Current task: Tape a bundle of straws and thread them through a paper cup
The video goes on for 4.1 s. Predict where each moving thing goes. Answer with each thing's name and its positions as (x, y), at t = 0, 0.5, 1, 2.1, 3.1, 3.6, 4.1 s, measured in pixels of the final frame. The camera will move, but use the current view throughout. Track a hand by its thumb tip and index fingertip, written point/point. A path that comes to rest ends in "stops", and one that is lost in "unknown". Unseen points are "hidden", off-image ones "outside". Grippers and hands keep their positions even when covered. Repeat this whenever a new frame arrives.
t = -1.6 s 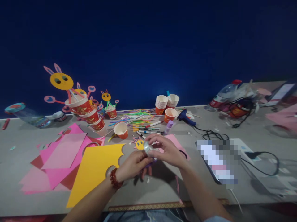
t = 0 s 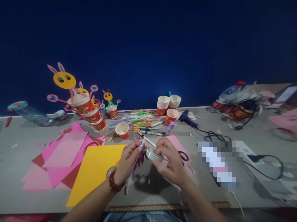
clear tape roll: (154, 156) (155, 153) (155, 152) (152, 149) (150, 144) (153, 145) (153, 145)
bundle of purple and white straws: (138, 158) (138, 159) (140, 161) (141, 165) (147, 162) (150, 168) (151, 169)
black-handled scissors: (181, 155) (181, 155) (181, 155) (175, 152) (176, 167) (157, 171) (155, 167)
left hand: (142, 146)/(145, 149) (141, 146)/(141, 148) (144, 148)/(144, 149) (145, 147)/(150, 145) (143, 145)/(146, 139) (146, 148)/(149, 142) (146, 148)/(150, 141)
right hand: (155, 160)/(159, 161) (157, 157)/(158, 157) (153, 152)/(157, 155) (171, 148)/(169, 146) (174, 173)/(178, 170) (156, 179)/(162, 175) (153, 173)/(161, 173)

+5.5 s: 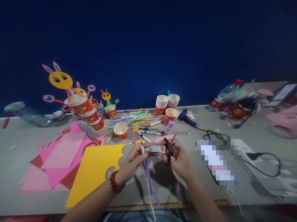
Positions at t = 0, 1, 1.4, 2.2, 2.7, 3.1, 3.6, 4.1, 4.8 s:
clear tape roll: (156, 149) (160, 149) (161, 147) (180, 136) stops
bundle of purple and white straws: (148, 173) (151, 183) (148, 172) (144, 173) (143, 172) (147, 167) (149, 166) (149, 160) (148, 163)
black-handled scissors: (169, 149) (167, 152) (171, 154) (183, 138) (177, 153) (171, 153) stops
left hand: (147, 154)/(151, 152) (152, 168)/(155, 169) (147, 159)/(147, 160) (139, 151)/(140, 153) (140, 149)/(142, 149) (143, 149)/(145, 147) (142, 150)/(144, 144) (142, 148)/(140, 148) (142, 146)/(145, 147)
right hand: (160, 154)/(163, 144) (162, 153)/(165, 149) (162, 152)/(168, 147) (183, 141)/(187, 136) (181, 155)/(183, 154) (172, 154)/(175, 155) (145, 155)/(145, 159) (145, 155)/(149, 160) (141, 155)/(145, 160)

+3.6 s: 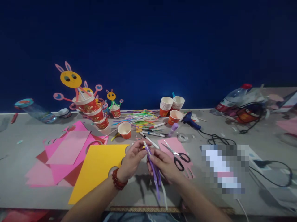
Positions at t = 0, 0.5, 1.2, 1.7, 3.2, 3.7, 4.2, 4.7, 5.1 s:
bundle of purple and white straws: (154, 168) (154, 162) (152, 165) (155, 167) (158, 157) (162, 154) (163, 152) (168, 151) (182, 159)
red paper cup: (125, 130) (125, 130) (125, 130) (125, 130) (125, 130) (125, 130) (125, 130) (130, 136) (146, 152)
left hand: (147, 151)/(149, 146) (146, 149)/(145, 149) (147, 148)/(150, 149) (148, 147)/(154, 150) (160, 162)/(159, 167) (157, 174)/(155, 181) (131, 140)/(122, 129) (130, 143)/(126, 126) (146, 160)/(142, 143)
right hand: (149, 156)/(150, 160) (149, 156)/(154, 162) (146, 156)/(149, 161) (149, 153)/(146, 162) (156, 147)/(156, 152) (162, 144)/(160, 148) (164, 141)/(162, 146) (173, 142)/(169, 147) (177, 154)/(172, 153)

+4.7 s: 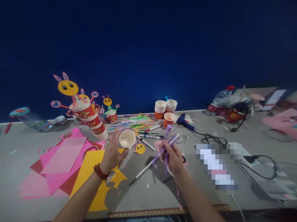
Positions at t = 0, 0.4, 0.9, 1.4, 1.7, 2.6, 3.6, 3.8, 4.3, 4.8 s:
bundle of purple and white straws: (162, 152) (173, 156) (162, 153) (161, 159) (163, 156) (152, 152) (150, 155) (150, 157) (151, 157) (151, 150)
red paper cup: (127, 139) (141, 154) (141, 156) (140, 157) (141, 158) (141, 158) (140, 159) (140, 158) (141, 158) (143, 157)
left hand: (126, 146)/(122, 130) (141, 161)/(137, 145) (143, 165)/(136, 143) (143, 165)/(138, 145) (143, 164)/(139, 145) (145, 167)/(138, 147) (146, 170)/(137, 148) (146, 169)/(136, 147) stops
right hand: (166, 142)/(163, 147) (168, 153)/(163, 151) (157, 151)/(152, 152) (154, 158)/(149, 158) (158, 154)/(152, 153) (147, 151)/(145, 152) (144, 154)/(142, 153) (142, 156)/(142, 156) (141, 156)/(143, 156) (145, 153)/(144, 146)

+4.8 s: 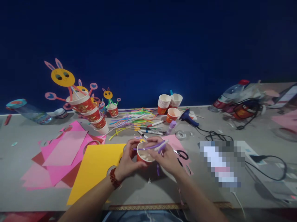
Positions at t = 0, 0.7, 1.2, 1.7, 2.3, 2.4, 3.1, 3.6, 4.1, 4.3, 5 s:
bundle of purple and white straws: (154, 147) (152, 145) (147, 140) (143, 147) (143, 148) (143, 148) (143, 148) (144, 147) (147, 149) (147, 144) (136, 134)
red paper cup: (145, 154) (144, 154) (141, 157) (144, 158) (145, 160) (145, 160) (145, 161) (144, 160) (144, 159) (142, 157) (135, 152)
left hand: (146, 166)/(139, 142) (143, 166)/(139, 140) (137, 157)/(139, 142) (141, 165)/(144, 147) (142, 165)/(144, 147) (142, 166)/(144, 148) (141, 165)/(144, 147) (142, 166)/(144, 147) (144, 164)/(145, 147) (143, 163)/(143, 147) (132, 149)/(130, 139)
right hand: (147, 151)/(147, 143) (151, 149)/(149, 143) (155, 156)/(157, 156) (154, 153)/(154, 153) (152, 158)/(151, 157) (152, 158)/(151, 157) (148, 159)/(147, 157) (149, 160)/(149, 159) (151, 159)/(149, 160) (151, 157)/(152, 157) (146, 152)/(150, 159)

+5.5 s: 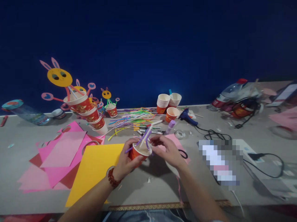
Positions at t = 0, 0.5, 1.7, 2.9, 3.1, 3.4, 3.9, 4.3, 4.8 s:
bundle of purple and white straws: (145, 138) (152, 144) (136, 136) (135, 135) (134, 136) (134, 135) (147, 142) stops
red paper cup: (140, 152) (146, 162) (136, 155) (134, 154) (134, 154) (135, 154) (145, 157) stops
left hand: (142, 156)/(138, 142) (144, 165)/(145, 147) (136, 153)/(131, 141) (135, 157)/(130, 138) (136, 158)/(131, 138) (135, 157)/(133, 139) (132, 150)/(140, 140) (131, 148)/(139, 140) (133, 148)/(140, 142)
right hand: (150, 149)/(150, 143) (151, 143)/(152, 144) (148, 153)/(155, 158) (147, 151)/(151, 157) (147, 151)/(148, 155) (145, 155)/(146, 145) (145, 158)/(143, 140) (148, 154)/(146, 141) (141, 165)/(142, 142)

